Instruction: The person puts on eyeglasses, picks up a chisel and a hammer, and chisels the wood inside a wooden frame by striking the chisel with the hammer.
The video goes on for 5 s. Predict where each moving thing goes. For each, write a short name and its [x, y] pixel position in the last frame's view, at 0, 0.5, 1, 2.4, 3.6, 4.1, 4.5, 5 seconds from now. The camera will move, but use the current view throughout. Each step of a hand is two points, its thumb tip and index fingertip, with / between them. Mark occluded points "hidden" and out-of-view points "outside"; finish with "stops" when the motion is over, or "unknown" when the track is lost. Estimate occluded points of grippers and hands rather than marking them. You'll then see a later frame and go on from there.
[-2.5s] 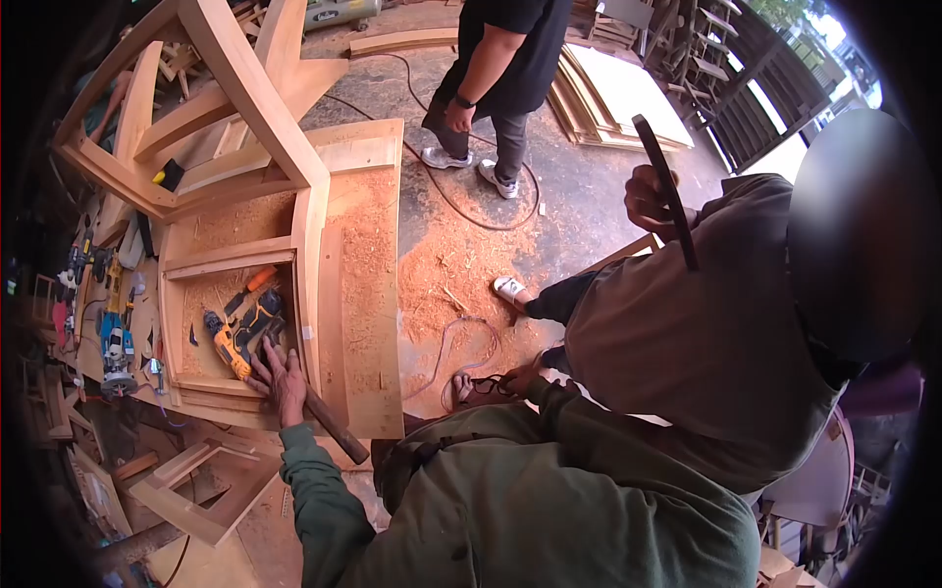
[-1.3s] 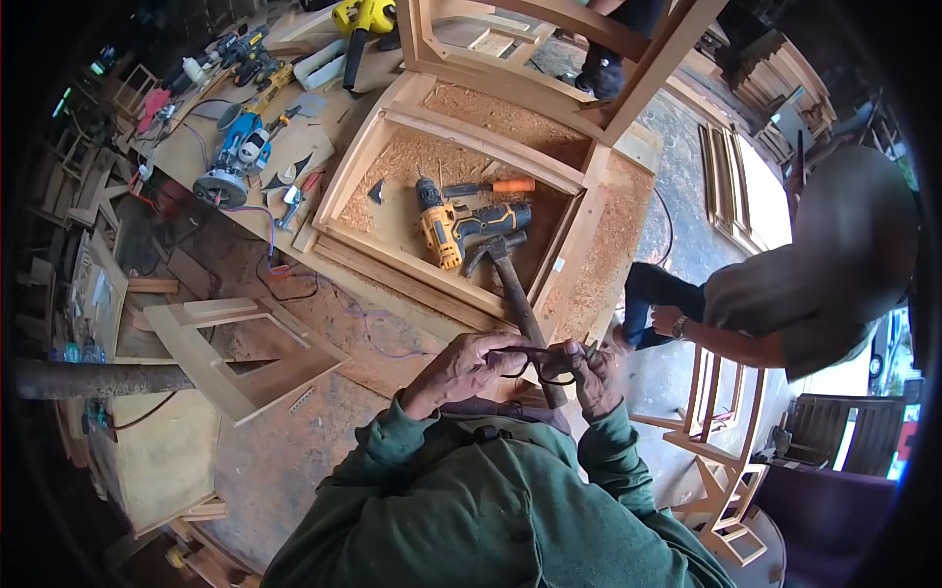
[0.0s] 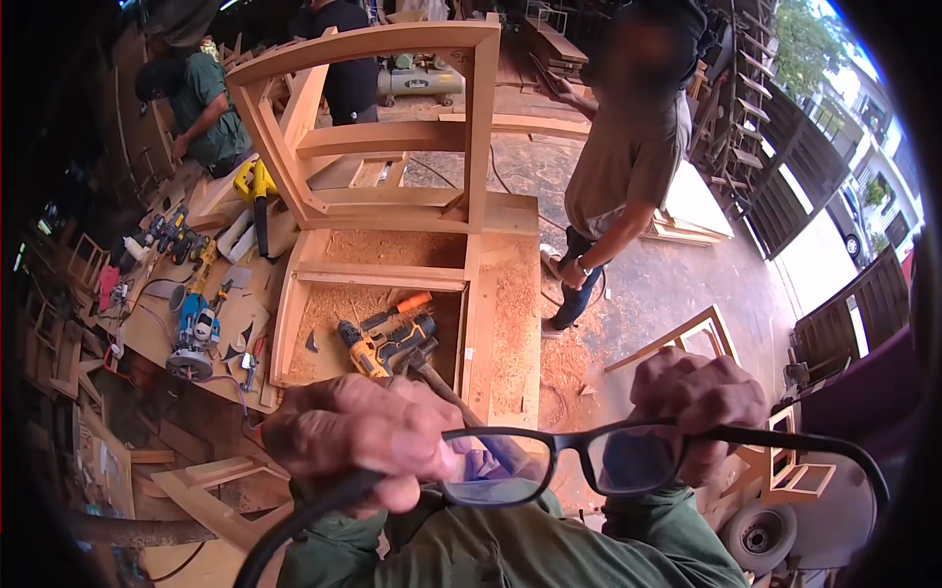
black-framed eyeglasses: [568, 445] [126, 540] hidden hidden hidden hidden hidden hidden
orange-handled chisel: [397, 309] [397, 309] [397, 309] [397, 309] [397, 309] [400, 307] [393, 336] [389, 343]
claw hammer with wooden handle: [449, 397] [449, 397] [449, 397] [449, 397] [449, 397] [440, 385] [461, 385] [533, 364]
left hand: [398, 500]/[411, 448] [69, 458]/[83, 467] [60, 387]/[57, 372] [368, 411]/[367, 388] [366, 364]/[372, 352] [403, 309]/[405, 294] [389, 304]/[389, 295] [389, 345]/[400, 336]
right hand: [715, 459]/[662, 431] outside [210, 520]/[205, 473] [500, 495]/[502, 485] [522, 535]/[525, 515] [453, 423]/[451, 389] [478, 412]/[479, 389] [523, 402]/[533, 387]

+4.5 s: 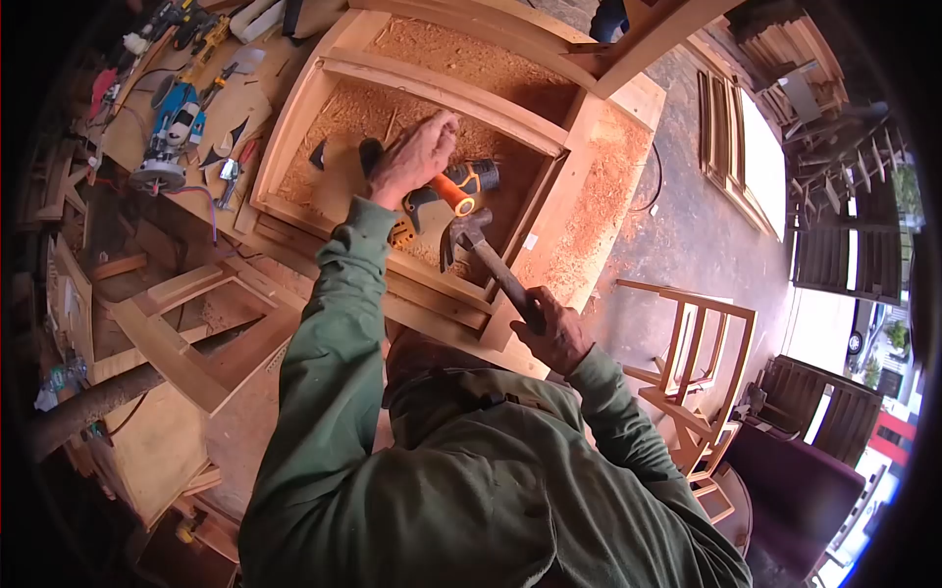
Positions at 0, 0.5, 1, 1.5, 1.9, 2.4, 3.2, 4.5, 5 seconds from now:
orange-handled chisel: [439, 182] [431, 191] [426, 140] [489, 112] [510, 122] [494, 118] [500, 118] stops
claw hammer with wooden handle: [503, 276] [606, 302] [654, 226] [582, 73] [539, 63] [522, 59] [509, 67] [398, 43] [508, 63]
left hand: [449, 138]/[453, 125] [430, 195]/[449, 186] [455, 150]/[440, 128] [480, 87]/[480, 91] [496, 91]/[496, 96] [463, 86]/[465, 83] [504, 89]/[504, 98] [513, 84]/[509, 97] [514, 88]/[510, 100]
right hand: [516, 329]/[529, 299] [581, 351]/[596, 334] [615, 245]/[629, 237] [588, 104]/[590, 69] [555, 86]/[540, 41] [539, 79]/[528, 41] [524, 82]/[496, 46] [451, 19]/[414, 2] [502, 69]/[476, 48]

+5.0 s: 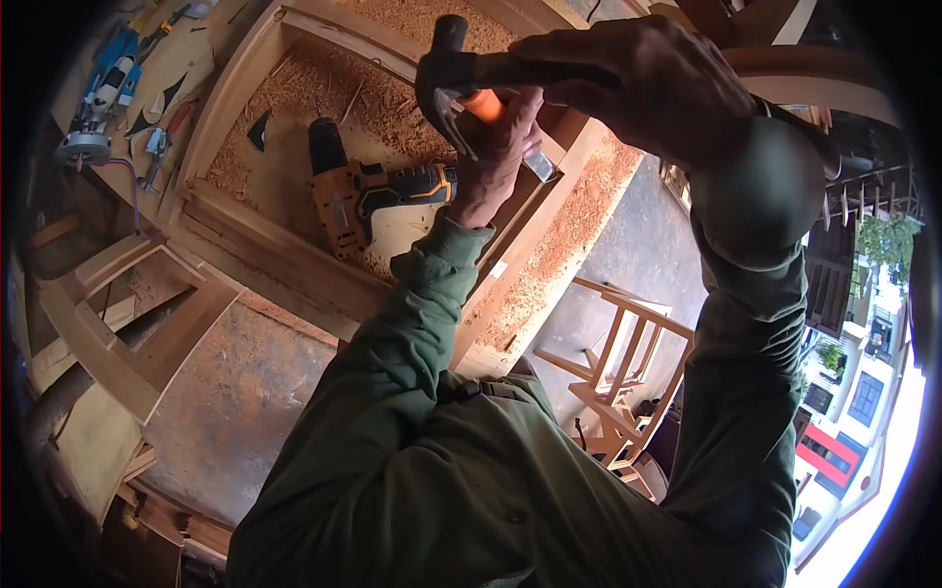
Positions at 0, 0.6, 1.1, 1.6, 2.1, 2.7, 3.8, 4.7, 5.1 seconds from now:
orange-handled chisel: [508, 132] [506, 133] [519, 142] [530, 114] [584, 152] [501, 128] [506, 134] [532, 141] [522, 153]
claw hammer with wooden handle: [545, 72] [496, 17] [520, 95] [737, 174] [695, 252] [693, 197] [532, 56] [573, 91] [582, 133]
left hand: [532, 98]/[520, 110] [537, 101]/[521, 117] [538, 119]/[531, 133] [535, 87]/[551, 88] [634, 161]/[610, 169] [532, 103]/[525, 117] [527, 93]/[509, 125] [569, 112]/[549, 135] [555, 108]/[545, 122]
right hand: [549, 90]/[520, 47] [536, 49]/[481, 6] [540, 112]/[515, 78] [740, 187]/[700, 180] [695, 287]/[697, 260] [686, 249]/[710, 185] [527, 82]/[509, 36] [574, 107]/[550, 61] [604, 165]/[593, 104]

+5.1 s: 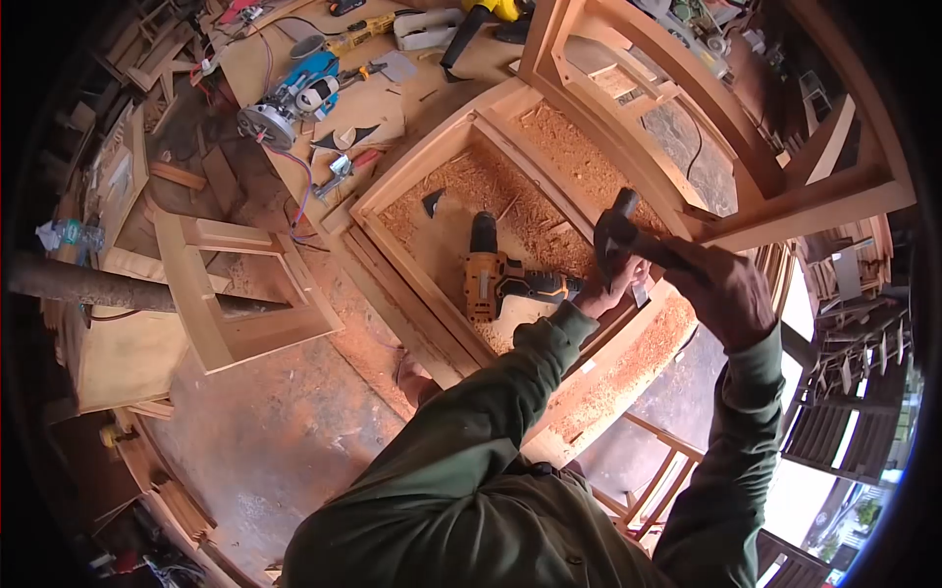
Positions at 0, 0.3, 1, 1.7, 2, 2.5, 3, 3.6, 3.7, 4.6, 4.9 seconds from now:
orange-handled chisel: [626, 275] [623, 279] [568, 303] [511, 228] [481, 249] [511, 105] [529, 87] [534, 102] [525, 108] [539, 103] [537, 87]
claw hammer with wooden handle: [665, 256] [714, 357] [647, 383] [588, 378] [568, 325] [495, 296] [543, 172] [528, 59] [526, 92] [530, 66] [525, 48]
left hand: [652, 245]/[644, 255] [628, 240]/[616, 274] [598, 339]/[595, 315] [530, 264]/[523, 241] [479, 270]/[501, 260] [506, 128]/[518, 124] [554, 104]/[546, 109] [539, 122]/[551, 112] [534, 124]/[550, 115] [547, 119]/[544, 118] [544, 102]/[533, 101]
right hand: [675, 276]/[673, 239] [713, 361]/[703, 348] [646, 399]/[625, 377] [587, 393]/[549, 410] [561, 344]/[519, 362] [457, 274]/[494, 283] [518, 162]/[529, 207] [504, 75]/[551, 50] [507, 102]/[545, 85] [505, 70]/[552, 62] [500, 55]/[548, 45]

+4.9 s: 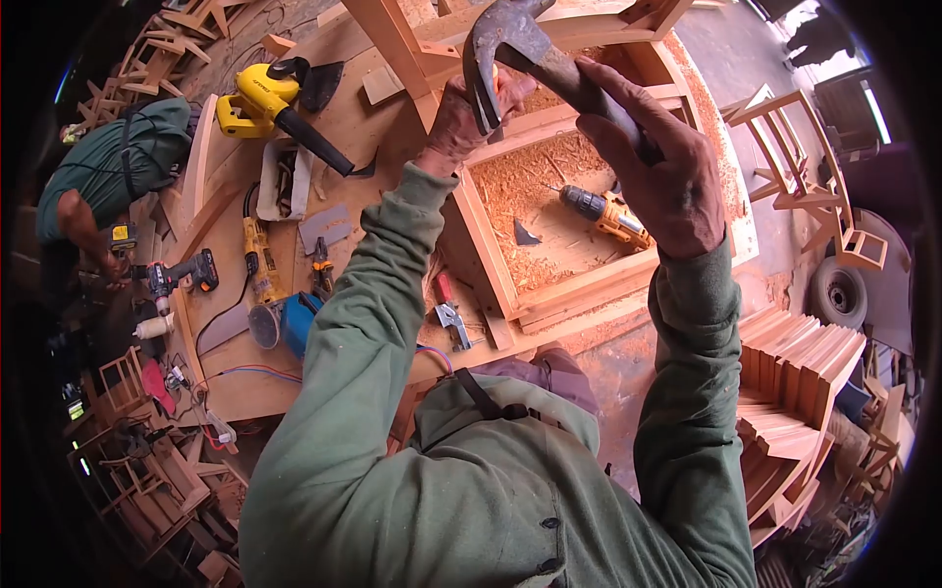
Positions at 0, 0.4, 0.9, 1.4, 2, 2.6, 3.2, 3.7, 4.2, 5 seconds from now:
orange-handled chisel: [496, 88] [490, 93] [488, 115] [481, 91] [517, 201] [528, 216] [522, 211] [521, 206] [519, 205] [476, 216]
claw hammer with wooden handle: [586, 96] [576, 86] [561, 123] [595, 133] [631, 251] [558, 339] [528, 343] [502, 329] [508, 342] [537, 336]
left hand: [523, 92]/[513, 101] [531, 106]/[511, 102] [504, 104]/[501, 109] [522, 102]/[523, 99] [555, 230]/[539, 218] [556, 247]/[559, 240] [555, 242]/[539, 232] [556, 236]/[536, 227] [553, 234]/[532, 225] [510, 206]/[501, 207]
right hand: [585, 126]/[592, 70] [579, 121]/[585, 61] [556, 151]/[558, 92] [594, 160]/[600, 109] [600, 245]/[603, 258] [527, 331]/[531, 356] [506, 325]/[504, 350] [474, 310]/[478, 332] [478, 314]/[477, 337] [508, 322]/[513, 344]

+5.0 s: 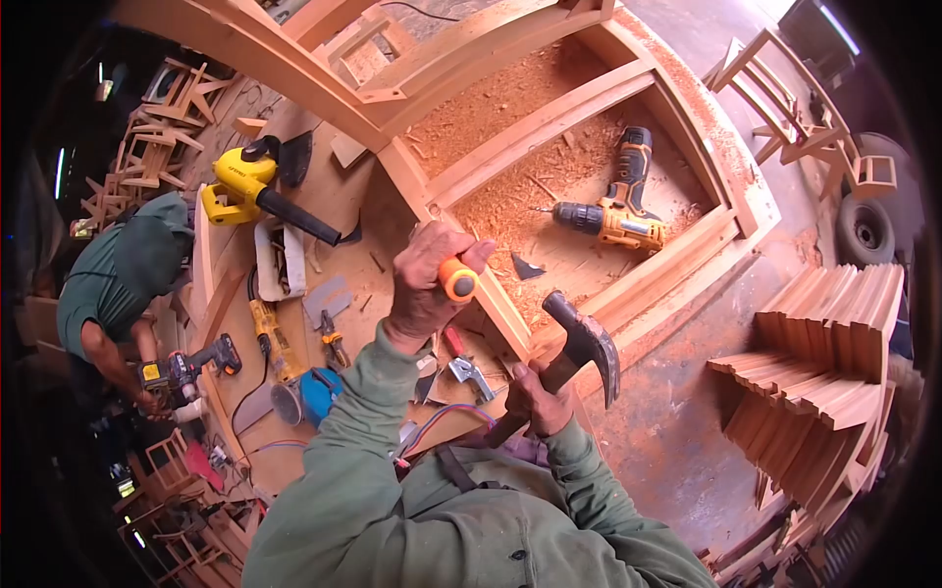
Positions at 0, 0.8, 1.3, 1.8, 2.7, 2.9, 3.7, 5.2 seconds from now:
orange-handled chisel: [447, 265] [654, 162] [666, 139] [665, 132] [659, 135] [660, 133] [667, 127] [675, 128]
claw hammer with wooden handle: [553, 376] [687, 286] [708, 250] [701, 247] [700, 258] [690, 252] [695, 251] [738, 252]
left hand: [483, 244]/[472, 248] [688, 187]/[677, 178] [700, 159]/[689, 156] [700, 155]/[685, 148] [692, 162]/[677, 157] [693, 157]/[678, 152] [697, 137]/[680, 139] [703, 147]/[695, 144]
right hand: [518, 368]/[528, 390] [672, 269]/[668, 300] [691, 233]/[688, 259] [683, 227]/[680, 255] [676, 236]/[674, 265] [665, 233]/[667, 260] [671, 231]/[675, 259] [714, 232]/[714, 257]

